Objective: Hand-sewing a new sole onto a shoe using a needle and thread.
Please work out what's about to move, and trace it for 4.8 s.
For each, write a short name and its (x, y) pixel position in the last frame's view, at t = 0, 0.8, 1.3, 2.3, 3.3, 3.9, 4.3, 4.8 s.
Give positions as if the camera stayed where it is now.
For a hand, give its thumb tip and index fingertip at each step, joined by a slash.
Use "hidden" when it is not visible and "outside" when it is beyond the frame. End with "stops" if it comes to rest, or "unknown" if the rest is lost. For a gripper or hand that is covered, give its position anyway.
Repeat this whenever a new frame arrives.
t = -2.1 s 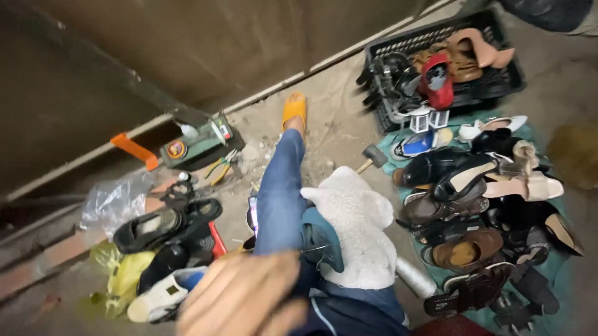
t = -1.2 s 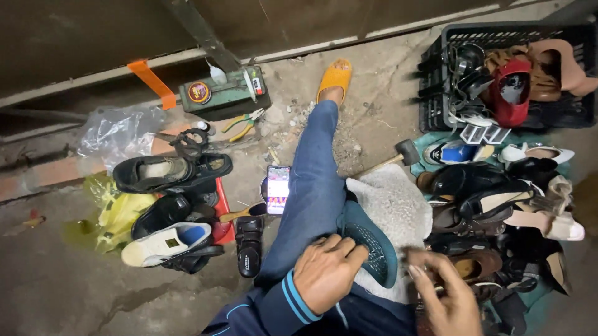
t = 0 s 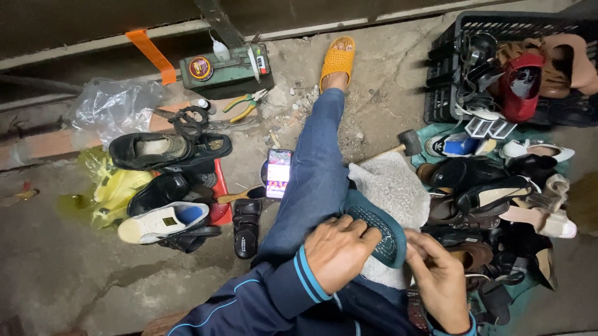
teal slipper with white stitching: (377, 231) (350, 226) (366, 231) (378, 228) (382, 229) (389, 227) (392, 224) (395, 224)
dark-handled sewing awl: hidden (272, 228) (301, 241) (347, 238) (323, 249) (358, 239) (358, 246) (374, 258)
white sewing thread: hidden (324, 229) (360, 241) (373, 239) (361, 228) (376, 239) (319, 230) (350, 230)
left hand: (364, 240)/(364, 243) (307, 236)/(265, 236) (334, 241)/(323, 251) (366, 245)/(364, 238) (340, 235)/(343, 218) (374, 239)/(379, 236) (384, 247)/(391, 243) (393, 256)/(406, 241)
right hand: (404, 248)/(399, 234) (387, 253)/(383, 237) (460, 308)/(441, 305) (404, 258)/(404, 264) (407, 253)/(416, 263) (409, 267)/(420, 258) (454, 239)/(456, 243) (484, 257)/(475, 244)

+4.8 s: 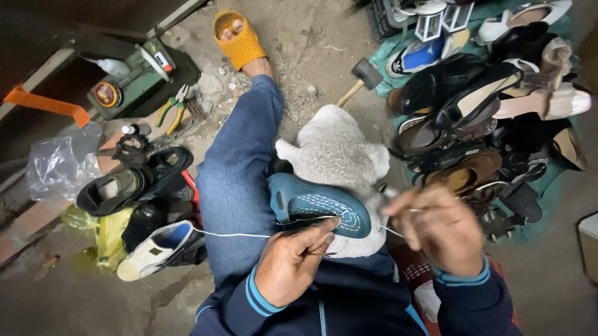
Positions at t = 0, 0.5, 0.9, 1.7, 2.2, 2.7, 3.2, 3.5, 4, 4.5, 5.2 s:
dark-handled sewing awl: (306, 250) (294, 245) (294, 243) (295, 238) (298, 237) (301, 235) (243, 210) (306, 240) (301, 234) (295, 245) (305, 240)
white sewing thread: (263, 235) (248, 233) (248, 234) (324, 221) (225, 237) (320, 198) (275, 196) (251, 190) (251, 189) (253, 189) (294, 200)
left hand: (329, 240)/(340, 219) (312, 230)/(319, 217) (337, 221)/(331, 210) (328, 246)/(326, 252) (312, 225)/(312, 239) (321, 228)/(313, 221) (255, 210)/(254, 198) (318, 224)/(313, 212) (317, 234)/(315, 224) (327, 242)/(325, 245) (273, 182)/(271, 168)
right hand: (418, 217)/(405, 204) (360, 234)/(378, 230) (360, 235)/(364, 199) (356, 225)/(371, 234) (346, 215)/(361, 228) (349, 214)/(359, 222) (349, 214)/(364, 227) (351, 212)/(364, 225) (349, 212)/(363, 224) (347, 214)/(355, 218) (347, 210)/(364, 227)

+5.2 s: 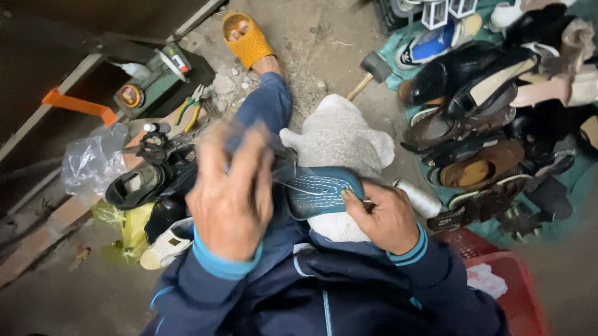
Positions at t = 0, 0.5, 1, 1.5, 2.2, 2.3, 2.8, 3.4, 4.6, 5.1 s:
teal slipper with white stitching: (320, 191) (318, 188) (316, 192) (315, 191) (322, 194) (323, 195) (333, 188) stops
dark-handled sewing awl: (305, 223) (312, 221) (315, 237) (285, 224) (241, 204) (234, 202) (325, 206) (328, 203) stops
white sewing thread: (292, 182) (259, 183) (268, 201) (274, 207) (272, 197) (265, 193) (271, 199) stops
left hand: (267, 161)/(264, 147) (311, 213)/(314, 208) (326, 220)/(329, 202) (329, 230)/(335, 206) (254, 207)/(249, 190) (244, 211)/(245, 189) (315, 229)/(329, 206) (318, 225)/(332, 201) (312, 228)/(328, 203) (314, 228)/(329, 202)
right hand: (347, 194)/(365, 211) (346, 207)/(373, 214) (389, 169)/(384, 182) (349, 211)/(349, 195) (353, 213)/(366, 213) (356, 210)/(370, 216) (371, 195)/(389, 213) stops

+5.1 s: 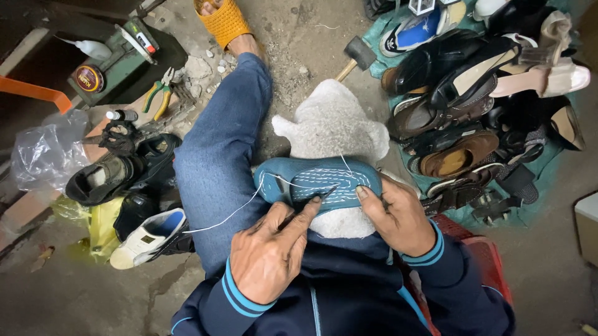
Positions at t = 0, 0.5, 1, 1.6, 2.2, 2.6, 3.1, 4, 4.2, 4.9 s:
teal slipper with white stitching: (318, 184) (317, 184) (309, 183) (287, 231) (301, 260) (302, 251) (292, 242) (295, 240) (293, 240) (299, 232)
dark-handled sewing awl: (318, 198) (315, 198) (303, 199) hidden hidden hidden hidden hidden hidden (264, 210)
white sewing thread: (253, 196) (253, 196) (253, 196) (249, 215) (295, 218) (346, 253) (292, 194) (292, 201) (292, 203) (291, 197)
left hand: (301, 226)/(318, 199) (299, 227)/(318, 198) (301, 219)/(323, 186) (254, 273)/(277, 248) (261, 255)/(265, 233) (264, 228)/(271, 213) (255, 215)/(261, 207) (263, 208)/(265, 209) (262, 207)/(263, 211) (281, 219)/(251, 215)
right hand: (361, 191)/(378, 208) (357, 196)/(366, 203) (338, 198)/(357, 203) (439, 127)/(430, 131) (357, 258)/(314, 227) (369, 223)/(358, 214) (312, 198)/(310, 184) (303, 211)/(295, 199) (298, 210)/(293, 197) (306, 208)/(296, 181)

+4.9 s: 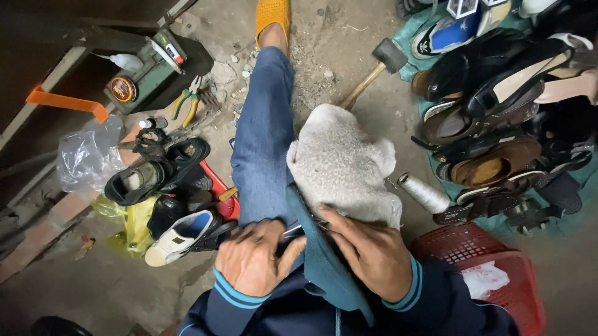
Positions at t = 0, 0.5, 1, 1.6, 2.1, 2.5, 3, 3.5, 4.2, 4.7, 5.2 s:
teal slipper with white stitching: (325, 256) (334, 251) (343, 240) (361, 243) (367, 239) (328, 231) (304, 253) (304, 253) (288, 233) (295, 234) (302, 235)
dark-handled sewing awl: (291, 231) (260, 244) (278, 229) (302, 229) (285, 255) hidden hidden hidden hidden hidden hidden
white sewing thread: (318, 222) (294, 226) (298, 223) (312, 223) (306, 223) (211, 235) (236, 246) (246, 230) hidden hidden hidden
left hand: (307, 243)/(278, 235) (274, 248)/(252, 252) (289, 245)/(295, 228) (307, 228)/(297, 229) (305, 254)/(297, 257) (121, 286)/(139, 282) (147, 272)/(159, 288) (180, 230)/(185, 234) (264, 244)/(268, 209) unknown
right hand: (332, 234)/(323, 208) (359, 250)/(357, 254) (375, 292)/(375, 252) (398, 284)/(396, 250) (408, 278)/(404, 247) (356, 268)/(358, 238) (431, 244)/(414, 227) (466, 226)/(467, 208) (347, 245)/(338, 229) (359, 307)/(340, 293) outside/(367, 248)

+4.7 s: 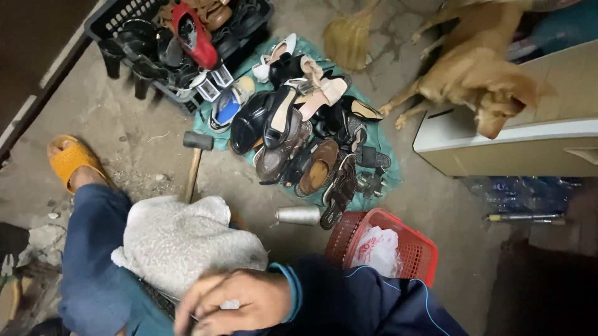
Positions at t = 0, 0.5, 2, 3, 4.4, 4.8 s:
teal slipper with white stitching: (173, 325) (182, 320) (237, 247) (242, 244) (202, 297) outside
right hand: (200, 327)/(190, 332) outside/(216, 282) (267, 219)/(254, 223) (273, 218)/(263, 216) (225, 330)/(214, 277) outside

